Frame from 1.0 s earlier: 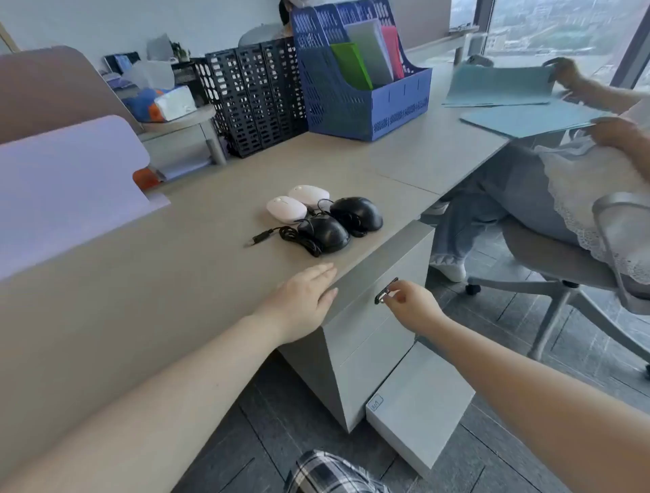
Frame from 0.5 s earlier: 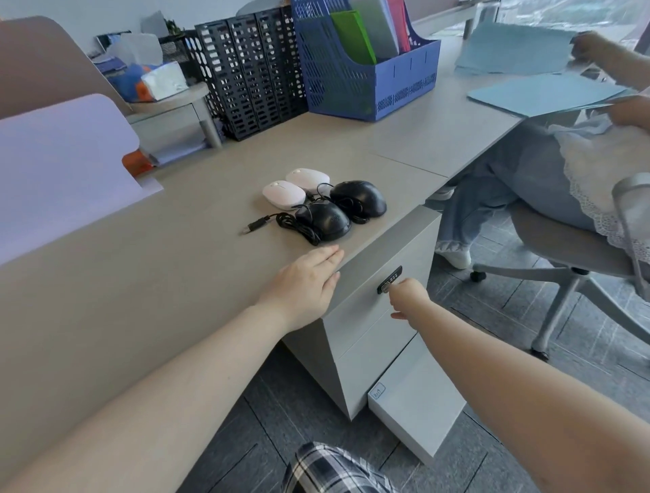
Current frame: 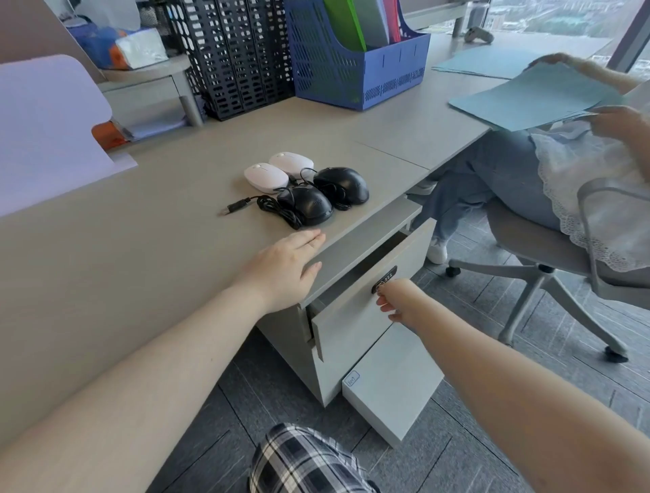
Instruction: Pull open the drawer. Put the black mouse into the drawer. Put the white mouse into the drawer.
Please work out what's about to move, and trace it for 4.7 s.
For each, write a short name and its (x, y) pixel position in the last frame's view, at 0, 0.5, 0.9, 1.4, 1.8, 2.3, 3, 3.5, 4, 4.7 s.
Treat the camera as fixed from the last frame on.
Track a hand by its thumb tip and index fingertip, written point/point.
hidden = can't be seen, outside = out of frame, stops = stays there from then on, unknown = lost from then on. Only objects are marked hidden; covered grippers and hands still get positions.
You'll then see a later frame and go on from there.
beige cabinet drawer: (372, 291) (383, 297) (421, 332) (433, 346) stops
black wired mouse: (305, 204) (305, 204) (305, 204) (305, 204) (309, 207) (310, 208) (392, 288) (379, 310) (393, 323) (388, 318)
black wired mouse: (341, 186) (341, 186) (341, 186) (341, 186) (341, 186) (342, 189) (442, 271) (413, 293) stops
left hand: (317, 261)/(323, 232) (320, 265)/(320, 228) (321, 276)/(315, 237) (322, 255)/(315, 235) (326, 226)/(298, 181) (325, 221)/(319, 195) (391, 315)/(409, 281) (379, 324)/(387, 300) (408, 337)/(397, 320) (393, 223)/(385, 226)
right hand: (381, 291)/(377, 296) (372, 293)/(392, 315) (466, 347)/(470, 366) (452, 321)/(456, 325) (355, 194)/(370, 175) (340, 205)/(348, 173) (440, 286)/(443, 260) (417, 307)/(416, 280) (407, 315)/(408, 286) (397, 214)/(403, 232)

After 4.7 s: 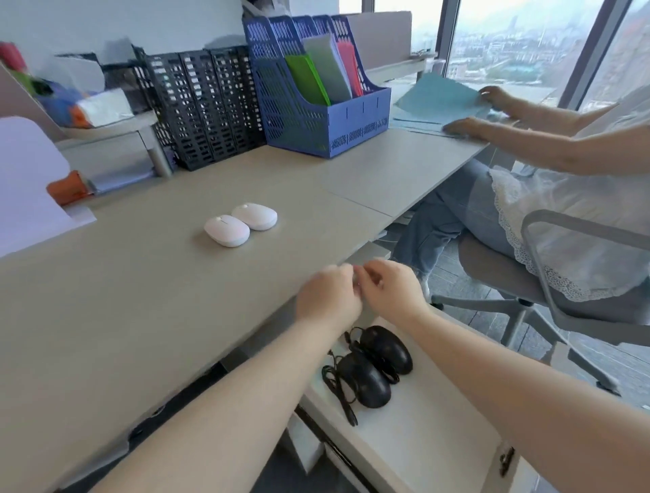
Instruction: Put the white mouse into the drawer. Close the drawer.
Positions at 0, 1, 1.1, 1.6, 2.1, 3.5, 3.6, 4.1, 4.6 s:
beige cabinet drawer: (432, 412) (432, 412) (432, 412) (432, 412) (432, 412) (432, 412) (432, 412) (411, 399) (373, 372)
white wireless mouse: (226, 231) (232, 233) (236, 239) (316, 288) (392, 388) hidden hidden (402, 415) (402, 415)
white wireless mouse: (255, 215) (260, 212) (270, 212) (365, 265) (426, 359) (422, 387) (428, 390) (422, 388) (422, 388)
left hand: (353, 275)/(346, 278) (260, 236)/(214, 212) (263, 244)/(215, 219) (355, 300)/(289, 256) (432, 408)/(374, 362) (447, 434)/(399, 387) (422, 398)/(395, 374) (334, 280)/(313, 238) (295, 262)/(274, 247)
right hand: (357, 265)/(365, 283) (257, 221)/(273, 213) (266, 221)/(283, 212) (359, 277)/(375, 259) (421, 364)/(435, 358) (421, 376)/(426, 361) (431, 367)/(430, 356) (491, 374)/(517, 337) (444, 335)/(450, 331)

